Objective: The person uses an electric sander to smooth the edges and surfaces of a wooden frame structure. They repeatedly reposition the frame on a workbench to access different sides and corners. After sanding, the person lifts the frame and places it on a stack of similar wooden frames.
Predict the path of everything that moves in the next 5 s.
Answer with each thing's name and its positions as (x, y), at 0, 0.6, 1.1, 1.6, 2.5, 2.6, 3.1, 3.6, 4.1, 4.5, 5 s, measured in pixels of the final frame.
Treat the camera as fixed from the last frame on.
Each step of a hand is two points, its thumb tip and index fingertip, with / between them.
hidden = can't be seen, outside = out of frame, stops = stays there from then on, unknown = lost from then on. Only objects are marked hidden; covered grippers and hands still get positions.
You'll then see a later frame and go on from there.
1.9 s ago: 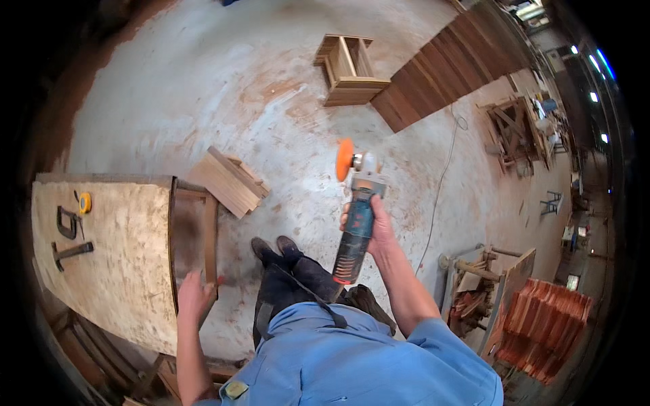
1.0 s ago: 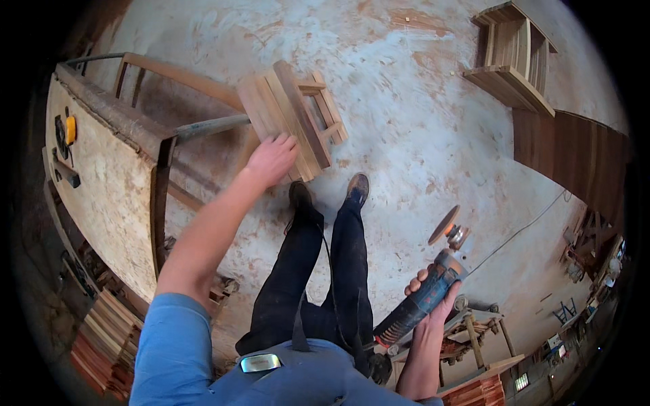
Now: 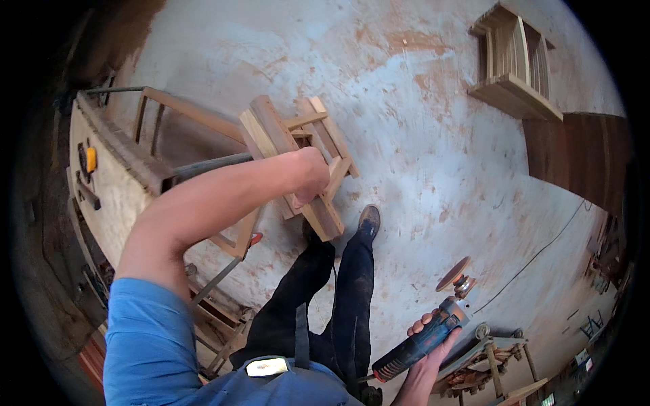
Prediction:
electric sander with orange disc: (429, 331) (421, 334) (409, 348) (417, 313) (449, 247) (448, 245) (450, 245) (444, 243) (439, 244) (449, 249) (453, 244)
pale wooden frame with drilled rail: (320, 142) (320, 142) (320, 142) (320, 142) (320, 142) (320, 142) (349, 144) (306, 167) (292, 176) (298, 176) (249, 233)
wooden frame with pinkish drilled rail: (281, 174) (281, 174) (281, 174) (281, 174) (281, 174) (281, 174) (281, 174) (281, 174) (286, 177) (289, 176) (257, 220)
wooden frame with pinkish drilled rail: (266, 173) (266, 173) (266, 173) (266, 173) (266, 173) (266, 173) (266, 173) (266, 173) (276, 180) (279, 178) (247, 221)
pair of wooden frames: (289, 162) (142, 208) (163, 262) (187, 274) stops
left hand: (293, 203)/(301, 191) (160, 300)/(151, 296) (197, 312)/(183, 309) (208, 313)/(188, 297) (349, 175)/(343, 168) (363, 164)/(355, 159) (402, 133)/(392, 134) (337, 182)/(320, 178) (299, 189)/(263, 182) (299, 186)/(261, 183) (270, 238)/(231, 216)
right hand: (463, 327)/(437, 311) (457, 337)/(433, 308) (448, 347)/(417, 317) (455, 305)/(422, 284) (476, 240)/(451, 223) (476, 240)/(451, 223) (477, 247)/(458, 222) (471, 238)/(450, 218) (469, 232)/(443, 219) (476, 235)/(450, 226) (475, 239)/(452, 226)

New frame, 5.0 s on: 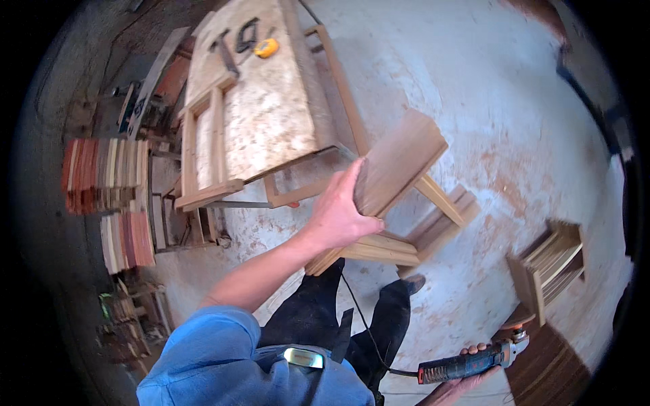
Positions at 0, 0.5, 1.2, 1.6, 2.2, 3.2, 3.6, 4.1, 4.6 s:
electric sander with orange disc: (479, 359) (457, 362) (329, 335) (289, 315) (196, 260) (168, 245) (166, 240) (151, 174) (159, 142)
pale wooden frame with drilled rail: (406, 208) (181, 156) (179, 157) (181, 153) (188, 160) (185, 161) (185, 159) (179, 158) (184, 154)
wooden frame with pinkish drilled rail: (398, 198) (193, 158) stops
wooden frame with pinkish drilled rail: (388, 187) (194, 164) (187, 164) (188, 161) hidden hidden hidden hidden hidden
left hand: (378, 224)/(357, 159) (152, 219)/(159, 205) (181, 194)/(190, 190) (173, 228)/(167, 217) (176, 221)/(172, 205) (174, 223)/(171, 208) (175, 222)/(172, 209) (170, 227)/(167, 210) (169, 222)/(173, 214)
right hand: (499, 367)/(490, 345) (485, 375)/(476, 343) (350, 360)/(338, 306) (306, 330)/(297, 286) (185, 268)/(205, 263) (154, 255)/(175, 253) (153, 251)/(172, 249) (143, 174)/(161, 173) (151, 136)/(166, 138)

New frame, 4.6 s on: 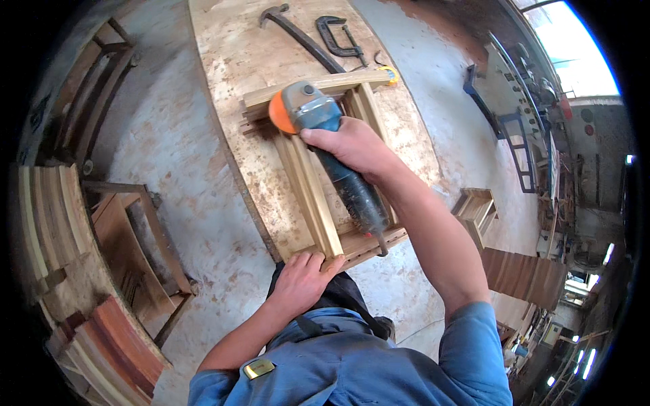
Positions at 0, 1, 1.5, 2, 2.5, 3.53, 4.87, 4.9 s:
electric sander with orange disc: (330, 150) (476, 216) (479, 258) (466, 265) (421, 271) (391, 231) (453, 206) (457, 214)
pale wooden frame with drilled rail: (343, 171) (338, 172) (416, 54) (310, 166) (319, 183) (318, 174) (324, 172) (324, 172)
left hand: (325, 276)/(339, 259) (311, 220)/(324, 209) (451, 48)/(439, 47) (268, 137)/(267, 146) (281, 162)/(283, 167) (294, 208)/(287, 200) (318, 233)/(322, 203) (327, 238)/(333, 207)
right hand: (307, 135)/(318, 144) (488, 205)/(473, 207) (492, 250)/(480, 251) (467, 271)/(457, 267) (415, 283)/(415, 265) (381, 245)/(384, 223) (463, 191)/(451, 194) (466, 205)/(455, 207)

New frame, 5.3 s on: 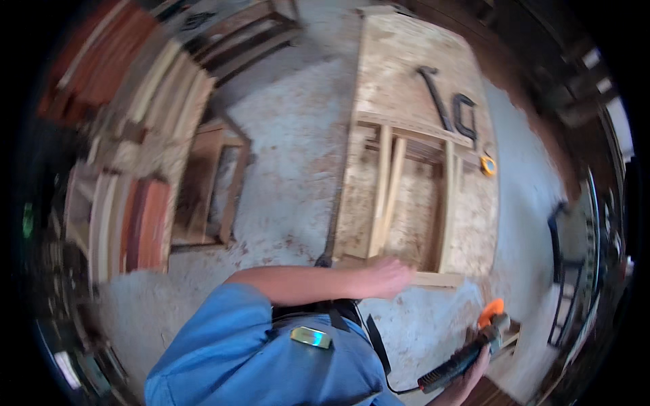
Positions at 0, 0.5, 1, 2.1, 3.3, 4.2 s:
electric sander with orange disc: (469, 351) (500, 320) (497, 276) (408, 318) (433, 320) (410, 185)
pale wooden frame with drilled rail: (411, 201) (242, 210) (67, 228) hidden hidden hidden
wooden frame with pinkish drilled rail: (419, 205) (419, 205) (419, 205) (419, 205) (405, 211) (407, 210)
left hand: (395, 282)/(400, 272) (297, 298)/(291, 288) (103, 243)/(92, 242) (140, 188)/(134, 174) (340, 274)/(348, 256) (341, 286)/(354, 267)
right hand: (488, 345)/(479, 339) (508, 330)/(492, 326) (501, 296)/(485, 292) (398, 324)/(405, 312) (424, 323)/(429, 317) (402, 166)/(407, 179)

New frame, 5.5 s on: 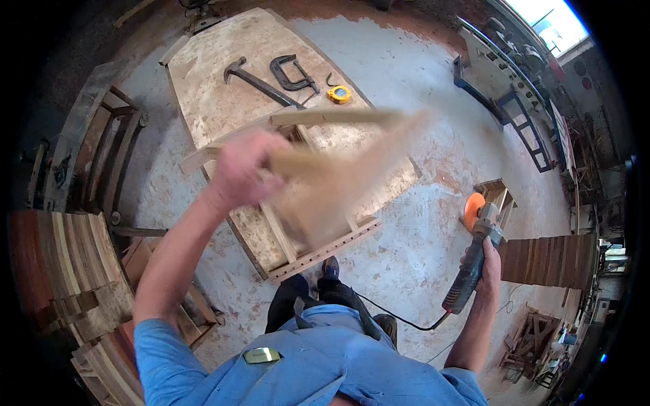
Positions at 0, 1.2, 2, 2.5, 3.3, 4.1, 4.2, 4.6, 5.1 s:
electric sander with orange disc: (474, 252) (382, 279) (334, 297) (331, 308) (299, 202) (316, 154) (321, 151) (237, 198) (356, 143)
wooden frame with pinkish drilled rail: (315, 157) (290, 206) (295, 210) (295, 211) (282, 203) (281, 200) (280, 198) (277, 195) (285, 197)
left hand: (284, 166)/(279, 147) (250, 207)/(257, 208) (258, 204)/(263, 211) (257, 206)/(262, 210) (288, 256)/(287, 253) (293, 262)/(289, 260) stops
right hand: (487, 237)/(478, 241) (375, 292)/(384, 277) (339, 321)/(350, 293) (337, 331)/(352, 307) (283, 205)/(300, 200) (298, 143)/(314, 156) (299, 139)/(315, 153) (218, 199)/(244, 194) (340, 123)/(350, 139)

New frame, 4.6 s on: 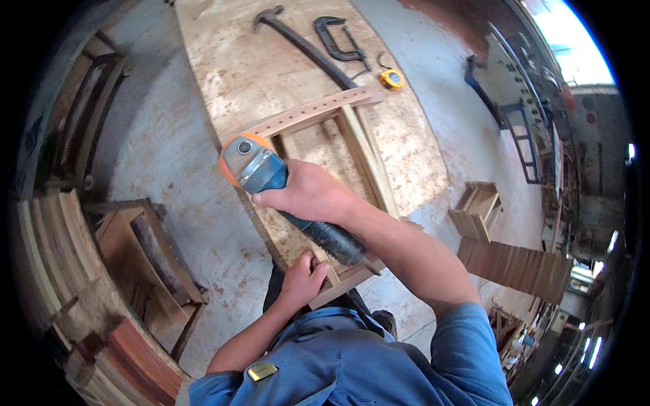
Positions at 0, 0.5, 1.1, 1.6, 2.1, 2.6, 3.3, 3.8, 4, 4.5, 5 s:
electric sander with orange disc: (284, 195) (426, 151) (394, 139) (474, 227) (464, 250) (462, 242) (439, 255) (434, 279) (403, 291) (365, 300) (426, 278)
wooden frame with pinkish drilled rail: (327, 191) (333, 193) (325, 194) (330, 191) (295, 273) outside outside hidden hidden hidden hidden
left hand: (327, 265)/(317, 258) (327, 264)/(318, 259) (317, 260)/(310, 251) (365, 278)/(359, 257) (359, 325)/(340, 321) outside outside outside (168, 344)/(153, 333) (293, 303)/(285, 287) (313, 290)/(308, 271)
right hand: (262, 199)/(287, 187) (418, 125)/(416, 142) (380, 114)/(381, 130) (484, 216)/(474, 218) (479, 233)/(467, 234) (473, 238)/(449, 223) (444, 251)/(428, 248) (436, 279)/(428, 274) (399, 301)/(398, 290) (364, 314)/(370, 295) (424, 277)/(422, 273)

